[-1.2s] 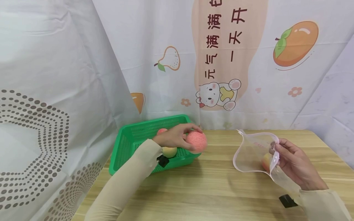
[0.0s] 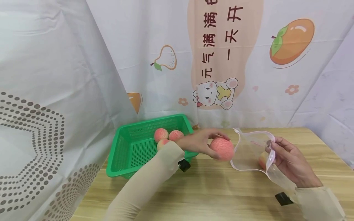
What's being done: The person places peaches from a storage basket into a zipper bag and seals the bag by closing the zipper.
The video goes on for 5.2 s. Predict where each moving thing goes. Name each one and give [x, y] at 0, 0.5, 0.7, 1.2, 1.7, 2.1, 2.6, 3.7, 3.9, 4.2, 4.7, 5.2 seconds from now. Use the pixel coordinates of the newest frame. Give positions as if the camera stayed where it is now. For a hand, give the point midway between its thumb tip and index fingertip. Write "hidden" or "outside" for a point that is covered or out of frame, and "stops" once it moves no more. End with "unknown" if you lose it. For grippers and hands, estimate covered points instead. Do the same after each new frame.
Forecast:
pink peach: [222, 149] [229, 153] [232, 153] [245, 162] [272, 170] stops
left hand: [225, 151] [232, 155] [236, 156] [242, 151] [219, 141] [205, 138] [193, 136] [174, 133] [172, 133] [169, 133] [167, 133] [165, 135]

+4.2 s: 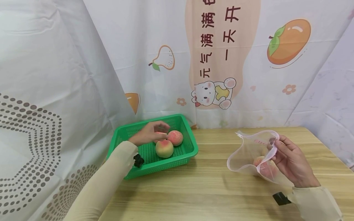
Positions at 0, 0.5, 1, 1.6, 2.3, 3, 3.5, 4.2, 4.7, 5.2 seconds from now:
yellow peach with red tip: [164, 149] [164, 149] [164, 149] [164, 149] [167, 148] [170, 149] [168, 144] [168, 138] stops
left hand: [168, 134] [165, 134] [164, 135] [163, 140] [164, 147] [168, 151] [167, 144] [165, 138] [166, 136] [168, 136]

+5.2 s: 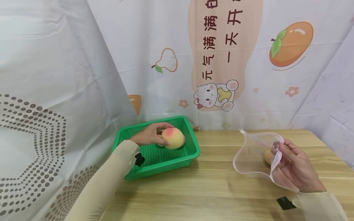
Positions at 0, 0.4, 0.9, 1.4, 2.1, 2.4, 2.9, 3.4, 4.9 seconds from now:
yellow peach with red tip: [173, 138] [175, 139] [178, 140] [181, 141] [186, 142] [187, 142] [191, 143] [196, 143] [213, 147]
left hand: [171, 138] [173, 138] [177, 139] [180, 140] [184, 141] [186, 142] [189, 142] [194, 143] [212, 147]

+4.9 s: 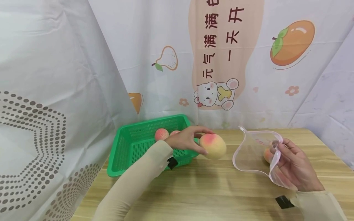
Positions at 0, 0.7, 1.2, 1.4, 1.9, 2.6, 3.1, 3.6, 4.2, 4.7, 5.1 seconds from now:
yellow peach with red tip: [213, 146] [219, 148] [224, 150] [226, 150] [229, 152] [233, 154] [245, 162] [263, 166] stops
left hand: [212, 146] [218, 147] [223, 150] [224, 150] [228, 152] [232, 153] [235, 147] [216, 141] [208, 142] [196, 140] [187, 140]

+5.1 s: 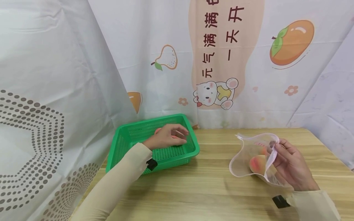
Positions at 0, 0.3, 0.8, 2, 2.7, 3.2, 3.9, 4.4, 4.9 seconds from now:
left hand: [186, 139] [184, 140] [179, 137] [167, 128] [162, 128] [161, 130] [159, 131] [161, 132] [161, 134]

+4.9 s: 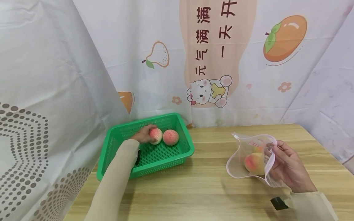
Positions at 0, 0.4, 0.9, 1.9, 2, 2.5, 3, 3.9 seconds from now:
pink and cream peach: [155, 136] [156, 136] [153, 138] [153, 133] [153, 133] [154, 132] [159, 131] [164, 130]
left hand: [155, 134] [156, 135] [153, 136] [152, 131] [152, 131] [153, 130] [159, 130] [163, 129]

